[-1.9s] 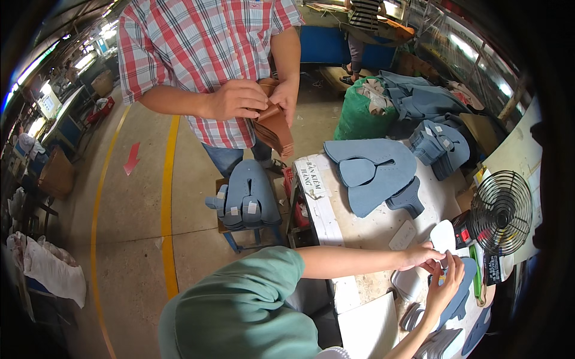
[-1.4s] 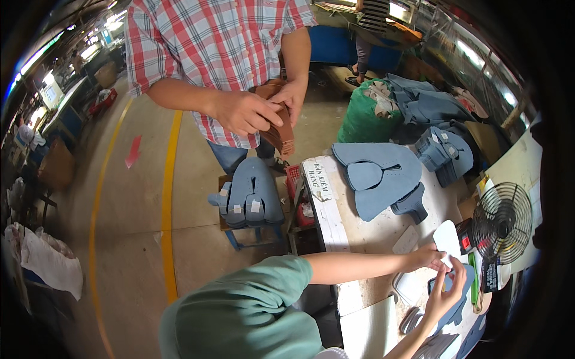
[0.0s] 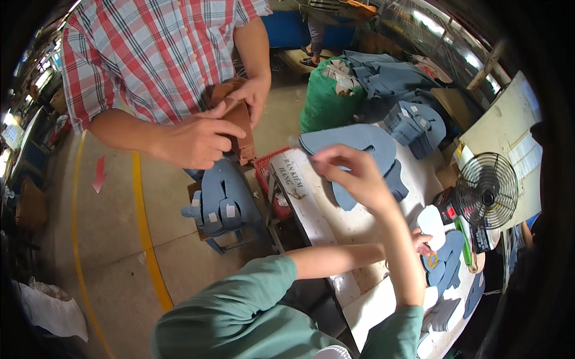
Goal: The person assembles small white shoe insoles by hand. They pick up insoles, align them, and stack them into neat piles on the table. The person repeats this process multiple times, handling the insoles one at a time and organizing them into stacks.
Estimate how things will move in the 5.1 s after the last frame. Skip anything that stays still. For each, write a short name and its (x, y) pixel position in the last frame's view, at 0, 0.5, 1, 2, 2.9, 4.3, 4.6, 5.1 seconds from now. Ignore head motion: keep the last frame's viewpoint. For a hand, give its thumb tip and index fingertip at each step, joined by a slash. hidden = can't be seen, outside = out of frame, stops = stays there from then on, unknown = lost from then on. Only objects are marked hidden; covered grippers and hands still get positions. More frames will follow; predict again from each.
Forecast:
single white insole piece: (431, 226) (426, 229) (418, 233) (417, 230) (413, 233) (413, 232) (414, 233) (416, 191)
left hand: (431, 236)/(427, 237) (423, 240)/(427, 238) (419, 250)/(423, 243) (417, 244)/(419, 239) (418, 246)/(421, 233) (419, 238)/(420, 228) (423, 226)/(421, 220) (417, 243)/(417, 236)
right hand: (322, 169)/(317, 162) (439, 260)/(442, 254) (426, 256)/(438, 245) (427, 255)/(430, 255) (432, 255)/(433, 250) (425, 256)/(429, 255) (414, 250)/(444, 232) (429, 205)/(436, 197)

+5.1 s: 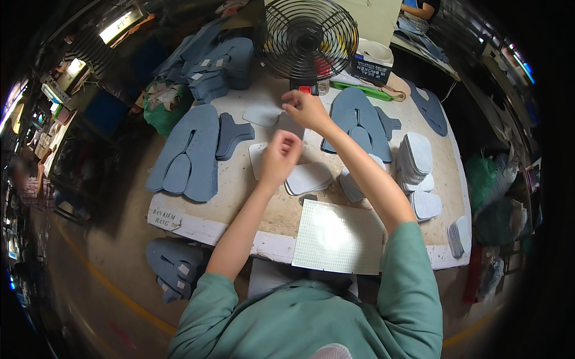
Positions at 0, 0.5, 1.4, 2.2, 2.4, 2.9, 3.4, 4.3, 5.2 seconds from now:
small stack of white insoles: (308, 178) (315, 177) (313, 177) (300, 161) (303, 162) (306, 171) (319, 168) (327, 173) (309, 159)
thick stack of white insoles: (356, 181) (356, 181) (356, 181) (354, 186) (354, 175) (326, 170) (323, 161) (326, 161) (329, 153)
left hand: (303, 146)/(298, 141) (313, 184)/(315, 168) (316, 188)/(316, 162) (300, 140)/(315, 148) (293, 138)/(318, 148) (297, 140)/(328, 151) (326, 183)/(314, 148) (325, 185)/(316, 151) (300, 161)/(313, 150)
right hand: (283, 108)/(284, 95) (337, 164)/(337, 161) (359, 147)/(365, 136) (361, 183)/(370, 177) (362, 164)/(361, 155) (334, 162)/(333, 149) (328, 171)/(328, 145) (336, 136)/(340, 134) (346, 159)/(329, 141)

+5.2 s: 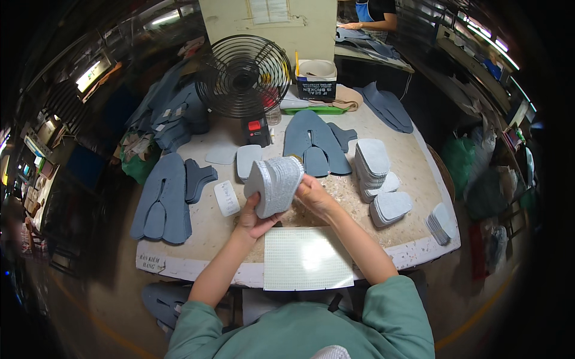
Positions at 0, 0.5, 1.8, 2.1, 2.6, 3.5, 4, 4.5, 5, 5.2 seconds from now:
small stack of white insoles: (265, 188) (255, 173) (428, 197) (447, 213) (451, 218) stops
thick stack of white insoles: (283, 180) (261, 170) (431, 195) (452, 209) (458, 214) stops
stack of white insoles: (391, 207) (391, 207) (391, 207) (391, 207) (391, 207) (385, 216) (335, 193) (289, 190) stops
left hand: (256, 193)/(271, 179) (243, 177)/(255, 177) (263, 182)/(268, 180) (271, 187)/(276, 187) (269, 188)/(274, 187) (268, 187)/(273, 188) (254, 177)/(259, 177) (249, 174)/(253, 174) (257, 226)/(260, 219) (264, 240)/(266, 235)
right hand: (298, 182)/(282, 168) (297, 227)/(271, 197) (442, 193)/(442, 189) (466, 208)/(457, 214) (445, 197)/(445, 195) (387, 212)/(394, 212) (346, 187)/(350, 173) (304, 185)/(313, 172) (287, 233)/(287, 228) (285, 230)/(284, 225)

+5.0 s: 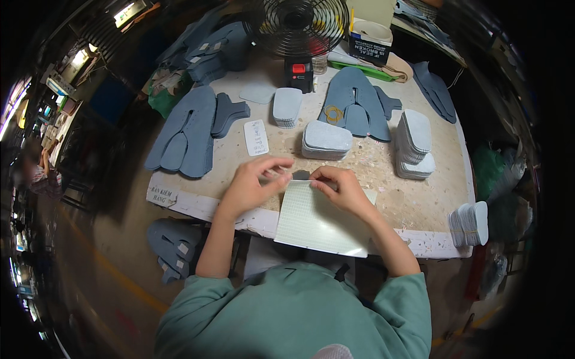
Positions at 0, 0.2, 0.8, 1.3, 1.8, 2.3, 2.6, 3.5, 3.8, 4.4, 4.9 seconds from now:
pale green sticker sheet: (324, 218) (328, 214) (327, 215) (310, 209) (302, 191) (278, 196) (279, 201) (300, 200) (300, 204) (300, 207) (298, 210)
left hand: (285, 172)/(289, 165) (288, 189)/(290, 184) (283, 182)/(287, 180) (261, 177)/(264, 173) (254, 152)/(251, 141) (276, 161)/(279, 154) (283, 165)/(287, 161) (321, 166)/(319, 164) (316, 167)/(315, 167) (319, 172)/(319, 171) (318, 177)/(319, 177)
right hand: (313, 186)/(314, 181) (312, 183)/(311, 177) (292, 184)/(292, 175) (322, 162)/(326, 155) (330, 168)/(342, 129) (324, 162)/(312, 133) (344, 152)/(333, 124) (332, 166)/(340, 133) (338, 165)/(339, 136) (335, 173)/(330, 144) (331, 180)/(320, 152)

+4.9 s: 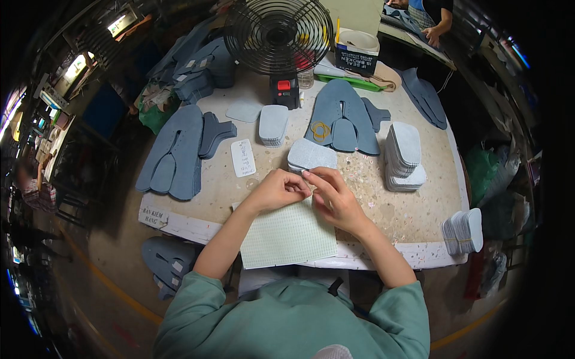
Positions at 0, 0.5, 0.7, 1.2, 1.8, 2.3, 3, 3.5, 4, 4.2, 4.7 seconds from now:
left hand: (306, 196)/(307, 195) (315, 178)/(322, 155) (319, 176)/(327, 146) (321, 172)/(325, 147) (319, 169)/(323, 148) (321, 172)/(323, 149) (318, 160)/(322, 146) (321, 173)/(323, 152) (322, 176)/(325, 152) (320, 170)/(323, 150) (316, 167)/(321, 151)
right hand: (319, 198)/(306, 172) (344, 161)/(345, 157) (342, 160)/(344, 157) (332, 155)/(334, 153) (335, 153)/(334, 149) (335, 152)/(333, 133) (340, 158)/(340, 121) (338, 153)/(340, 133) (332, 158)/(336, 156) (343, 150)/(346, 147) (339, 153)/(336, 137)

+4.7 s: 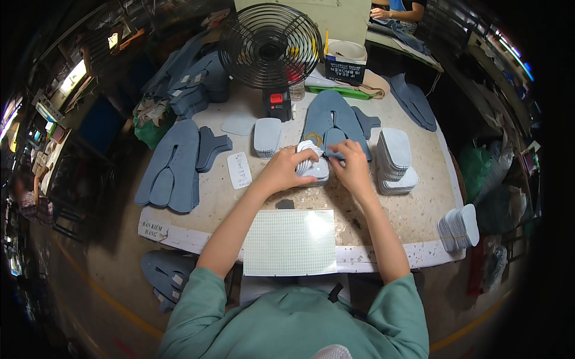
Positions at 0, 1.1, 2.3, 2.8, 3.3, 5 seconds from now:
pale green sticker sheet: (289, 242) (289, 242) (291, 245) (305, 205) (301, 206) (298, 214)
left hand: (311, 176)/(315, 161) (313, 180)/(315, 161) (310, 222)/(308, 208) (314, 170)/(315, 168) (313, 176)/(312, 176) (304, 185)/(308, 182)
right hand: (332, 162)/(329, 146) (331, 158)/(327, 130) (377, 190)/(386, 179) (328, 173)/(327, 166) (330, 171)/(330, 165) (318, 184)/(307, 160)

